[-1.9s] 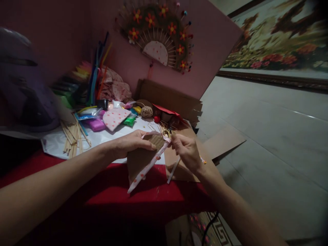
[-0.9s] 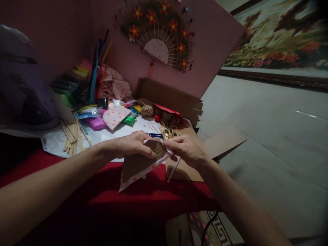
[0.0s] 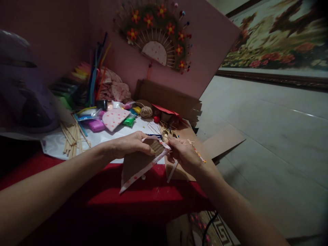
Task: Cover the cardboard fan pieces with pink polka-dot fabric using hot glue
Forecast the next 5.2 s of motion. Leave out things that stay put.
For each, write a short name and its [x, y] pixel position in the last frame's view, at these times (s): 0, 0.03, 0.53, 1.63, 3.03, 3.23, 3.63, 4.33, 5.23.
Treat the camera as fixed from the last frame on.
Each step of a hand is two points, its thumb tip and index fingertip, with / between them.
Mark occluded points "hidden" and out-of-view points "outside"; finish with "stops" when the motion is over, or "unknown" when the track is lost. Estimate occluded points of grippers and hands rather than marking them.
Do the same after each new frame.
left hand: [152, 154]/[158, 151] [152, 154]/[157, 151] [153, 156]/[158, 154] [154, 154]/[159, 150] [155, 162]/[157, 162] [156, 162]/[157, 161] [156, 157]/[162, 154] [158, 159]/[159, 157] [156, 156]/[164, 151]
right hand: [169, 135]/[166, 150] [168, 136]/[166, 150] [164, 144]/[168, 157] [172, 137]/[164, 151] [159, 147]/[161, 153] [160, 147]/[164, 154] [166, 137]/[164, 150] [165, 144]/[165, 149] [175, 141]/[172, 145]

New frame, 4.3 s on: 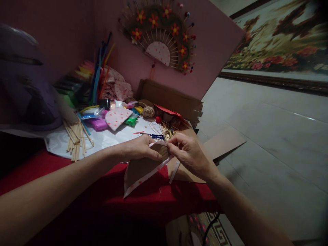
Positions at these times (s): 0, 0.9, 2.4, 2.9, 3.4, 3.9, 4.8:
left hand: [161, 159]/[162, 158] [160, 156]/[167, 152] [161, 156]/[162, 154] [161, 155]/[164, 152] [162, 155]/[161, 154] [162, 155]/[164, 153] [161, 158]/[165, 155]
right hand: [169, 144]/[168, 149] [179, 142]/[176, 146] [168, 146]/[166, 147] [169, 145]/[168, 148] [167, 145]/[165, 147] [168, 144]/[168, 149] [172, 145]/[170, 150]

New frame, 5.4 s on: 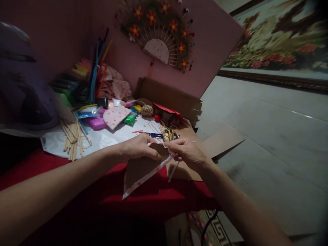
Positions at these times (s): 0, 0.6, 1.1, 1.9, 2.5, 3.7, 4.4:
left hand: [160, 158]/[159, 157] [159, 158]/[157, 157] [158, 155]/[161, 152] [159, 155]/[162, 153] [159, 157]/[160, 155] [160, 151]/[160, 149] [161, 150]/[164, 148]
right hand: [166, 144]/[174, 155] [164, 148]/[166, 156] [170, 140]/[169, 153] [174, 141]/[166, 149] [174, 140]/[166, 151] [166, 157]/[164, 141] [175, 155]/[171, 151]

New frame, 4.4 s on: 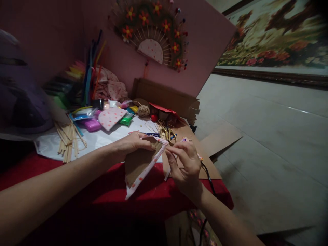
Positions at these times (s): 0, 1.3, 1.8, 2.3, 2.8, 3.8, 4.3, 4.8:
cardboard fan piece with pink polka-dot fabric edging: [142, 163] [141, 145] [148, 131] [151, 116] [141, 116] [133, 115] stops
left hand: [155, 149]/[159, 147] [150, 131]/[150, 132] [149, 129]/[151, 131] [139, 118]/[134, 103] [152, 123]/[153, 115] [144, 119]/[143, 107] [143, 120]/[144, 110] [139, 118]/[142, 110]
right hand: [170, 154]/[166, 150] [163, 122]/[156, 133] [163, 126]/[164, 127] [162, 129]/[166, 129] [147, 135]/[149, 128] [154, 140]/[150, 132] [153, 141]/[149, 136] [160, 135]/[156, 138]

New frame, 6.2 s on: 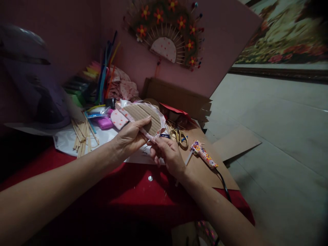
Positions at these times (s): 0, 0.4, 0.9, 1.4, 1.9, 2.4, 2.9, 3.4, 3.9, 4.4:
cardboard fan piece with pink polka-dot fabric edging: [143, 119] [144, 119] [144, 119] [140, 111] [143, 111] [144, 110] [151, 115] [153, 117] [155, 118] [147, 113]
left hand: [151, 120]/[150, 117] [151, 121]/[152, 113] [151, 120]/[151, 117] [154, 114]/[152, 106] [159, 117]/[154, 103] [158, 118]/[158, 111] [166, 124]/[162, 123] [166, 126]/[163, 125] [168, 129]/[164, 125] [162, 121]/[158, 111]
right hand: [156, 137]/[150, 145] [153, 137]/[153, 146] [163, 133]/[152, 145] [155, 138]/[154, 143] [155, 143]/[154, 144] [156, 143]/[155, 145] [156, 143]/[155, 147] [156, 144]/[155, 148] [156, 143]/[155, 150] [157, 144]/[158, 147]

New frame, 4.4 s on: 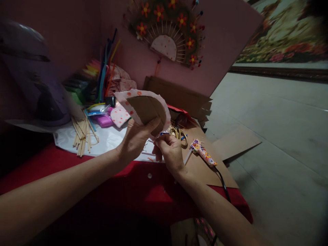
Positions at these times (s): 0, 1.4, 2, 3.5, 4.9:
cardboard fan piece with pink polka-dot fabric edging: [147, 111] [144, 111] [142, 110] [157, 123] [157, 123]
floral-patterned hot glue gun: [201, 151] [201, 151] [201, 151] [194, 154] [190, 155]
left hand: [162, 119]/[157, 109] [158, 117]/[155, 107] [154, 115]/[151, 103] [164, 126]/[167, 122] [164, 126]/[168, 122]
right hand: [157, 142]/[157, 145] [159, 140]/[158, 145] [190, 124]/[191, 125] [187, 162]/[189, 174] [183, 162]/[192, 182]

